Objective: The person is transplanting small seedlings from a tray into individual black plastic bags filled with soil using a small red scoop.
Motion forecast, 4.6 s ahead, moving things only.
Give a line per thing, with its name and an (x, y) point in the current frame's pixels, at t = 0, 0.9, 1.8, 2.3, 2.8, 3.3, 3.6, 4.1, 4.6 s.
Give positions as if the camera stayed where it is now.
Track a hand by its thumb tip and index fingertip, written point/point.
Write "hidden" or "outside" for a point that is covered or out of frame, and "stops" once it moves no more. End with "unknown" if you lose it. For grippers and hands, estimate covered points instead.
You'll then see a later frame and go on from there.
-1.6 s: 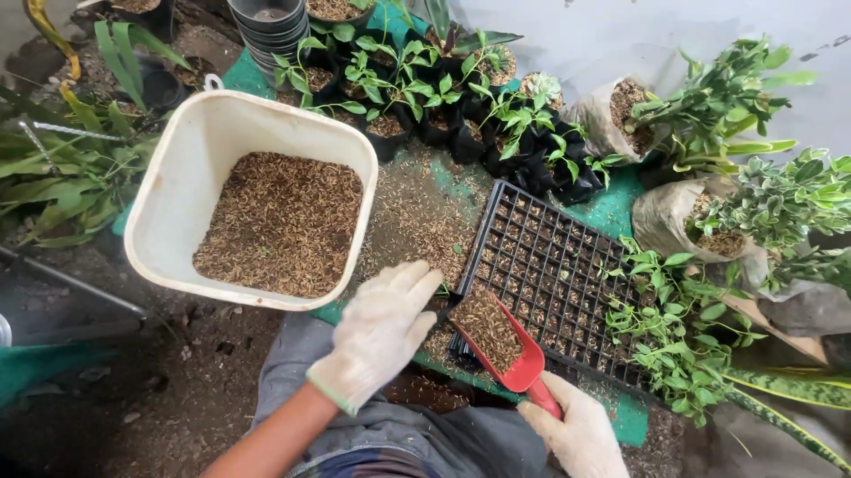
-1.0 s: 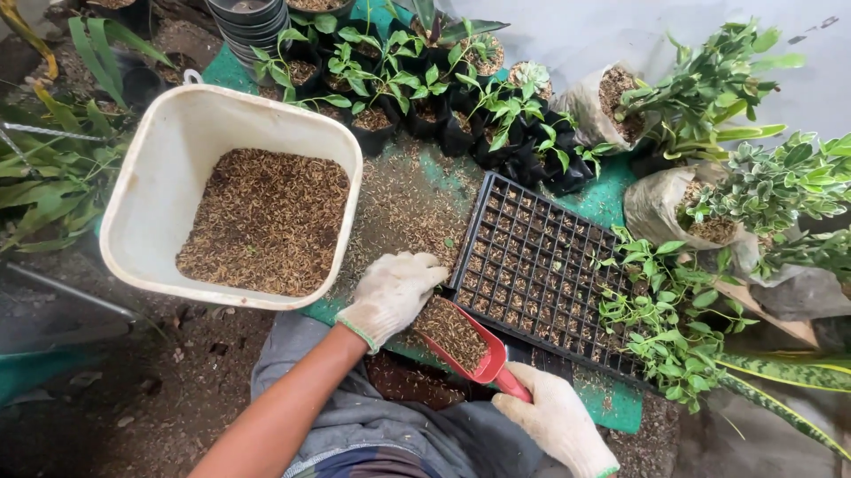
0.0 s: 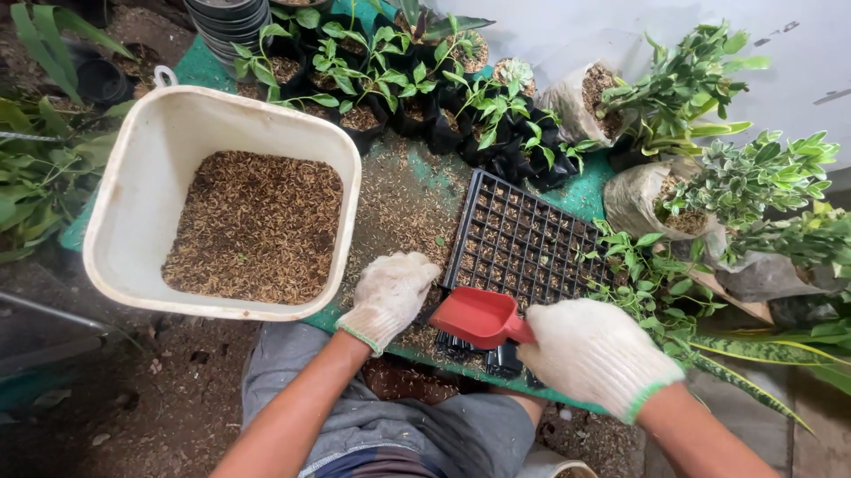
red plastic scoop: (495, 321) (315, 211) stops
left hand: (418, 279)/(424, 281) (409, 340)/(422, 315) (417, 335)/(424, 296) (434, 316)/(435, 279) (433, 331)/(417, 293) (435, 334)/(423, 292) (431, 331)/(420, 288) (434, 348)/(419, 302) (432, 335)/(419, 292)
right hand: (525, 344)/(560, 350) (432, 264)/(454, 286) (448, 285)/(444, 273) (449, 284)/(445, 273) (444, 283)/(442, 275) stops

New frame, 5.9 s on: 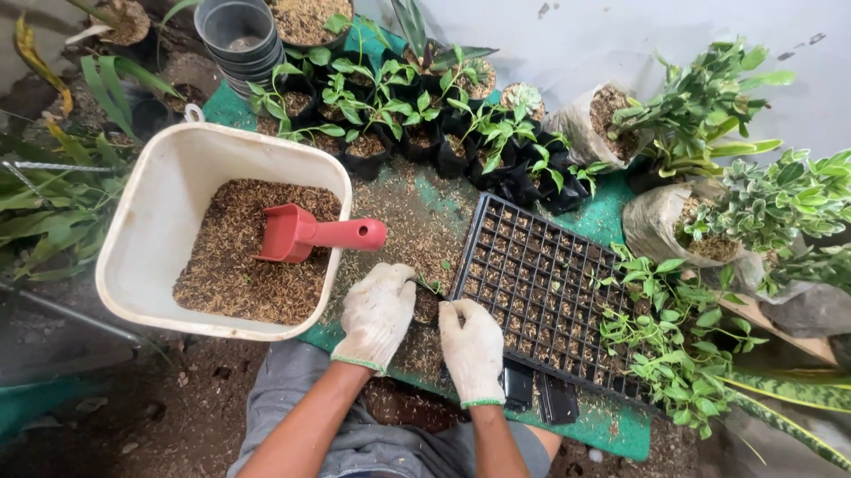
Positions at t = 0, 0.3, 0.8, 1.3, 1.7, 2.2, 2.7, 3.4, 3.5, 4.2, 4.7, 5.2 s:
black bag with small seedling: (425, 303) (427, 242) (424, 179) (407, 172) stops
empty black plastic bag: hidden hidden hidden hidden hidden hidden hidden (486, 374) (486, 374) (470, 371) (475, 362) (506, 390)
left hand: (407, 282)/(413, 274) (411, 217)/(411, 212) (405, 155)/(405, 145) (405, 242)/(396, 216) (433, 236)/(418, 204) (472, 340)/(479, 302) (464, 345)/(479, 307) (461, 371)/(464, 352) (463, 386)/(467, 370) (459, 375)/(468, 349) (457, 324)/(461, 298) (458, 359)/(453, 321)
right hand: (447, 301)/(443, 324) (446, 241)/(441, 249) (437, 174)/(432, 184) (433, 163)/(426, 163) (448, 231)/(433, 221) (485, 335)/(490, 315) (473, 348)/(493, 316) (510, 394)/(512, 379) (494, 379)/(497, 364) (479, 363)/(482, 355) (493, 360)/(494, 357) (539, 403)/(533, 398)

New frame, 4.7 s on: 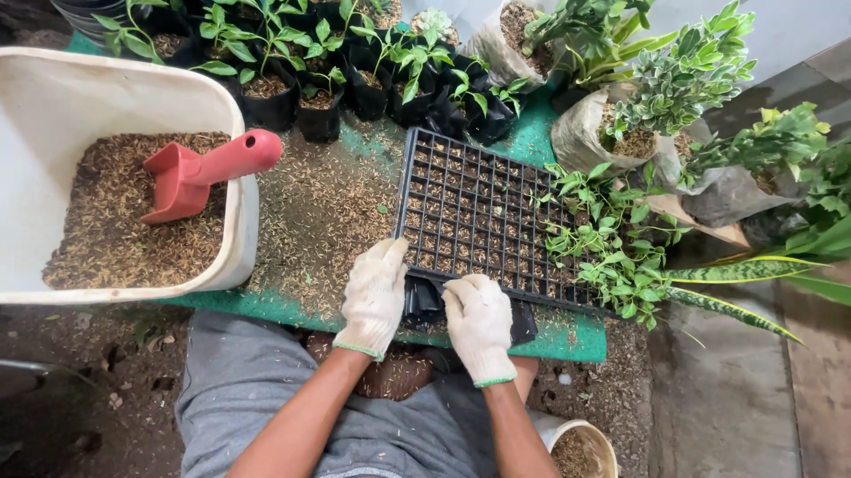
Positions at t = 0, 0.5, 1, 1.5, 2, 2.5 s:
empty black plastic bag: (428, 295) (459, 305) (432, 290) (422, 287) (412, 299) (405, 297)
left hand: (406, 266)/(406, 239) (409, 292)/(397, 255) (415, 321)/(413, 286) (413, 317)/(405, 328) (413, 326)/(390, 281) (413, 328)/(405, 301)
right hand: (448, 294)/(448, 291) (495, 315)/(489, 314) (441, 318)/(441, 316) (430, 314)/(436, 305) (449, 309)/(443, 297) (433, 311)/(424, 303)

